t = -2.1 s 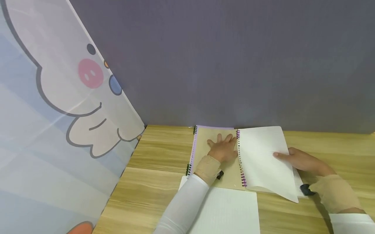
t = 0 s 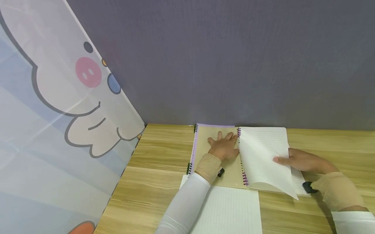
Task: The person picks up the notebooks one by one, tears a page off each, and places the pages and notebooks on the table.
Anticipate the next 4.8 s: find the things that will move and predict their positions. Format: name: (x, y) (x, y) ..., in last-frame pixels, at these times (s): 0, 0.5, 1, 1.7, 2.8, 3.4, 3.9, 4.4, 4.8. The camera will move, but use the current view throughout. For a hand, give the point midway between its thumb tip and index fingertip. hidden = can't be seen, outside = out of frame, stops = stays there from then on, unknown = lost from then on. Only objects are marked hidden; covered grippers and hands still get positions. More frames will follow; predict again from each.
white lined notebook page: (266, 160) (266, 159) (267, 160) (267, 160) (268, 160) (271, 161) (272, 164) (272, 166) (273, 168)

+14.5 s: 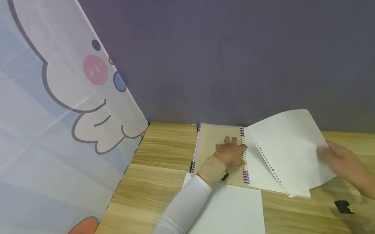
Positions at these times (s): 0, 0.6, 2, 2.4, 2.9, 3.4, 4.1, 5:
white lined notebook page: (291, 151) (273, 186) (261, 214) stops
left hand: (248, 158) (249, 156) (244, 155) (244, 155) (248, 168) (250, 163) (240, 173) (245, 180)
right hand: (325, 146) (295, 163) (268, 198) (269, 184) (271, 186) stops

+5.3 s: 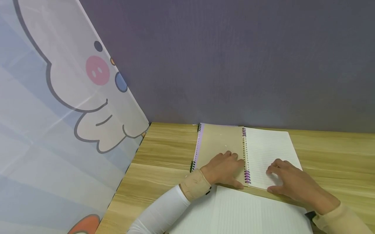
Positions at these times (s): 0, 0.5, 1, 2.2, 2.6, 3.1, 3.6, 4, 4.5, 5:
tan spiral notebook with purple rings: (247, 157) (247, 157) (246, 157) (250, 157) (255, 157) (260, 156) (263, 153) (265, 153) (269, 153) (275, 155)
left hand: (244, 182) (239, 183) (236, 181) (236, 143) (245, 143) (251, 154) (256, 162) (255, 167) (255, 169) (251, 178)
right hand: (271, 187) (271, 187) (272, 187) (271, 188) (271, 188) (270, 188) (271, 187) (269, 183) (286, 162) unknown

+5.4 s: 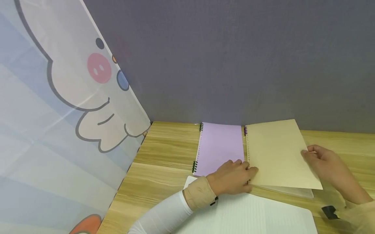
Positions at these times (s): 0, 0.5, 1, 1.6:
left hand: (253, 184) (253, 190) (248, 193) (246, 186)
right hand: (308, 154) (305, 157) (303, 160) (304, 160)

